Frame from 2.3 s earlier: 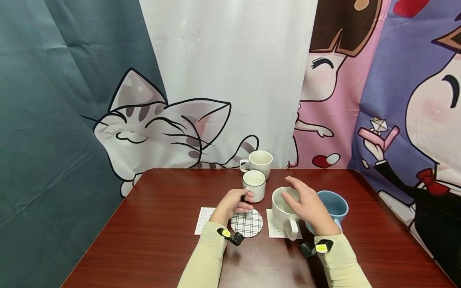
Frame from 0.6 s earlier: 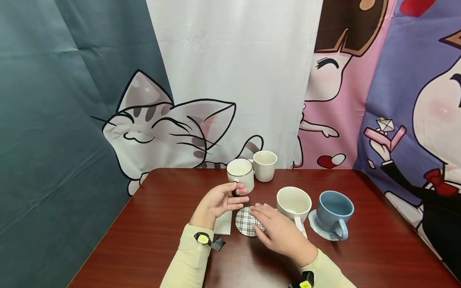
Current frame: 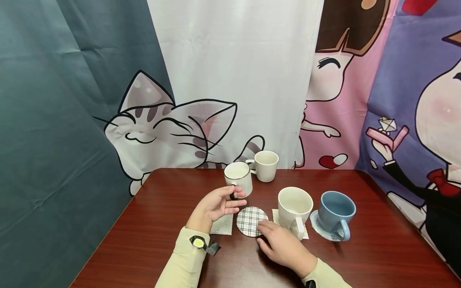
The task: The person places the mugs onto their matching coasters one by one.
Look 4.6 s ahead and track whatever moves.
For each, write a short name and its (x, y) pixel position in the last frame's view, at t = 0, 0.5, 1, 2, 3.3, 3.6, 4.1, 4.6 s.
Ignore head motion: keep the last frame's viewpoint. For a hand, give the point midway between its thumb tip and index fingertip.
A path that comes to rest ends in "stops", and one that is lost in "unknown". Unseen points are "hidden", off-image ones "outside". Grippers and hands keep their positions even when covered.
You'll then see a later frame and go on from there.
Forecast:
white mug with black rim and handle: (238, 178) (242, 187) (249, 199) (248, 207) (248, 209) stops
left hand: (237, 190) (239, 200) (235, 210) (231, 215) (236, 191) (239, 196) (241, 201) (243, 204)
right hand: (257, 235) (259, 241) (259, 241) (259, 240) (259, 217) (254, 214) (257, 213) (260, 213)

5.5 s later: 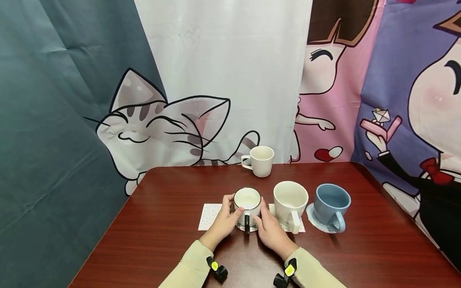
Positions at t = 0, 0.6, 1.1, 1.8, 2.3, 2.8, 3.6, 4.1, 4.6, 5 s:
left hand: (240, 203) (240, 201) (239, 202) (239, 201) (239, 188) (238, 176) (246, 154) (258, 158) (265, 163) (259, 164)
right hand: (258, 208) (258, 206) (256, 208) (257, 206) (255, 194) (255, 186) (256, 184) stops

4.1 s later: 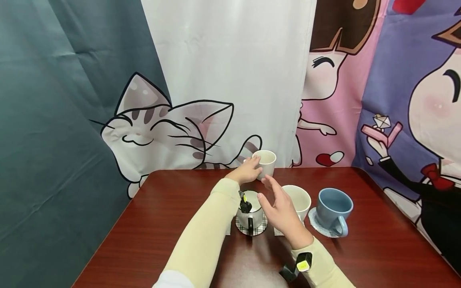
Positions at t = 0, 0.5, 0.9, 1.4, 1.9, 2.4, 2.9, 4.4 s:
plain cream mug: (264, 164) (265, 163) (264, 164) (263, 165) (261, 167) (257, 169) (257, 169) (239, 169)
left hand: (261, 162) (267, 167) (261, 168) (260, 166) (257, 169) (248, 162) (249, 175) (237, 176)

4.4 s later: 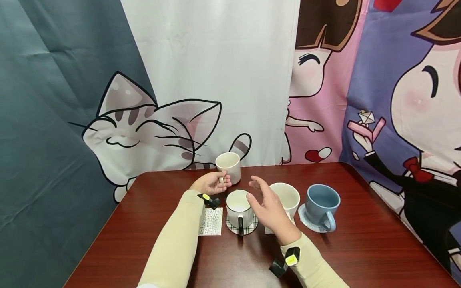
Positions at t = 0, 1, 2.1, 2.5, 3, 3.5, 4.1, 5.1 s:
plain cream mug: (228, 168) (207, 170) (204, 191) (206, 200) (204, 204) stops
left hand: (227, 176) (205, 177) (198, 205) (189, 212) (184, 216) (185, 220) (185, 209) (191, 200)
right hand: (247, 187) (212, 224) (213, 241) (213, 241) (213, 241) (213, 241) (213, 235) (216, 227)

